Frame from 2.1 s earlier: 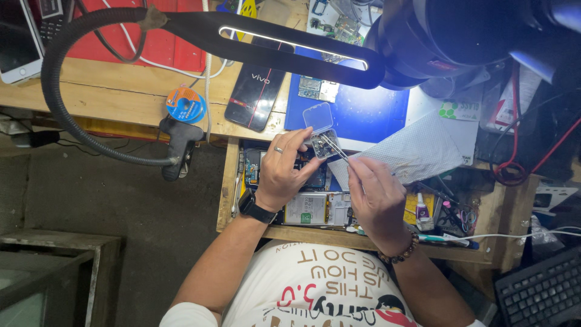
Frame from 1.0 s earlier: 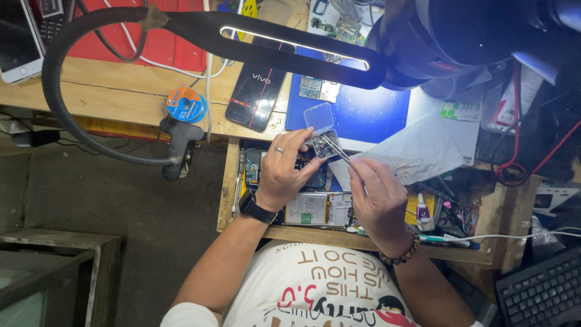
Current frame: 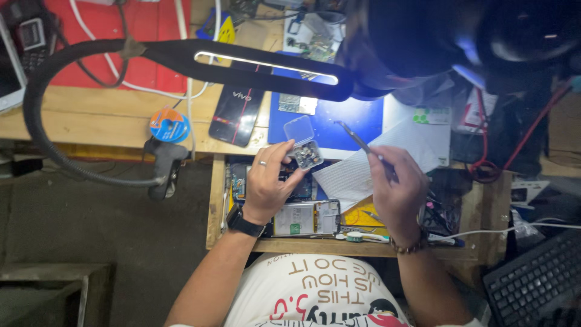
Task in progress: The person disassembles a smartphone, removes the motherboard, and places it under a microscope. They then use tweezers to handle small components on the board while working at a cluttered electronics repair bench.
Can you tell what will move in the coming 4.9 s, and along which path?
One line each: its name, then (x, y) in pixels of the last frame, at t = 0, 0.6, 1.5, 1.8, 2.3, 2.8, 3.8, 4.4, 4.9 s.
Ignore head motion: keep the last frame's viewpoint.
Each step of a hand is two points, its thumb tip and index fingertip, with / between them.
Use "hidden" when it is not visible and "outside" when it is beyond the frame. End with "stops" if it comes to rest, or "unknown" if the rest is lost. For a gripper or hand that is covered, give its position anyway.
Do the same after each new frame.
small clear plastic parts box with hinged lid: (304, 146) (306, 142) (306, 141) (306, 140) (308, 140) (306, 144) (303, 184) (313, 172) (321, 163)
metal tweezers: (360, 143) (362, 119) (368, 118) (365, 119) (365, 120) (356, 143) (339, 189) (348, 216) (358, 221)
left hand: (304, 167)/(291, 141) (303, 165)/(291, 139) (303, 165)/(290, 140) (302, 166)/(291, 140) (303, 166)/(291, 140) (301, 168)/(290, 142) (285, 193)/(269, 171) unknown
right hand: (369, 156)/(372, 148) (373, 129)/(371, 122) (378, 129)/(379, 121) (375, 131)/(377, 122) (376, 130)/(378, 123) (363, 157)/(364, 151) (350, 204)/(350, 189) (358, 230)/(364, 218) (361, 237)/(371, 224)

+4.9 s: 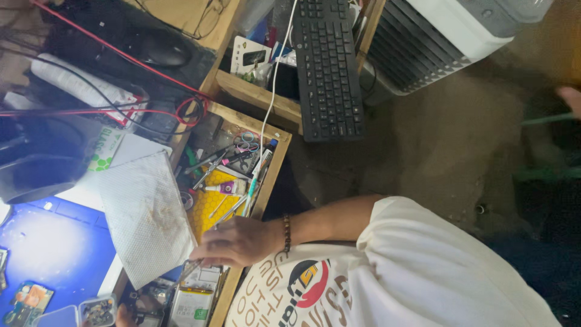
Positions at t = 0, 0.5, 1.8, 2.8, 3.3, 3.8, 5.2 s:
small clear plastic parts box with hinged lid: (86, 314) (77, 247) (65, 216) stops
metal tweezers: (184, 275) (188, 246) (71, 306) (87, 292) (82, 290) (91, 260) (90, 239)
phone motherboard with silver shields: outside outside outside outside (8, 319) (27, 290) (27, 290)
left hand: (147, 280)/(106, 295) (93, 270)/(39, 270) outside outside outside outside (5, 314)/outside
right hand: (206, 271)/(194, 260) (190, 248)/(184, 244) (82, 289)/(54, 302) (79, 285)/(61, 290) (84, 276)/(63, 285) (95, 255)/(73, 266) (95, 230)/(70, 240)

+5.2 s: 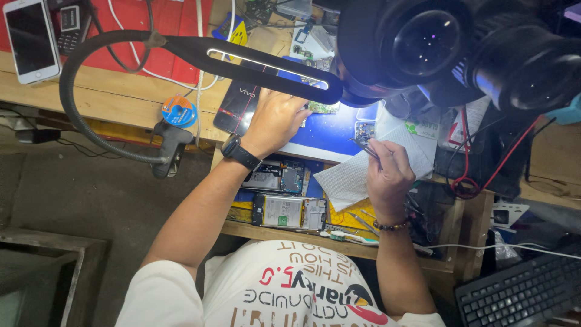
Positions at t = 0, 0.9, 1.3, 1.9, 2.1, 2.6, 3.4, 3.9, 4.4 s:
metal tweezers: (369, 151) (371, 154) (372, 153) (376, 155) stops
green phone circuit board: (322, 107) (318, 108) (327, 111) (334, 109) stops
left hand: (309, 113)/(314, 95) (311, 116)/(310, 102) (330, 125)/(333, 98) (330, 116)/(330, 97) (314, 107)/(319, 87) (318, 110)/(322, 89) (320, 110)/(327, 96) (317, 104)/(320, 88) (307, 81)/(312, 54)

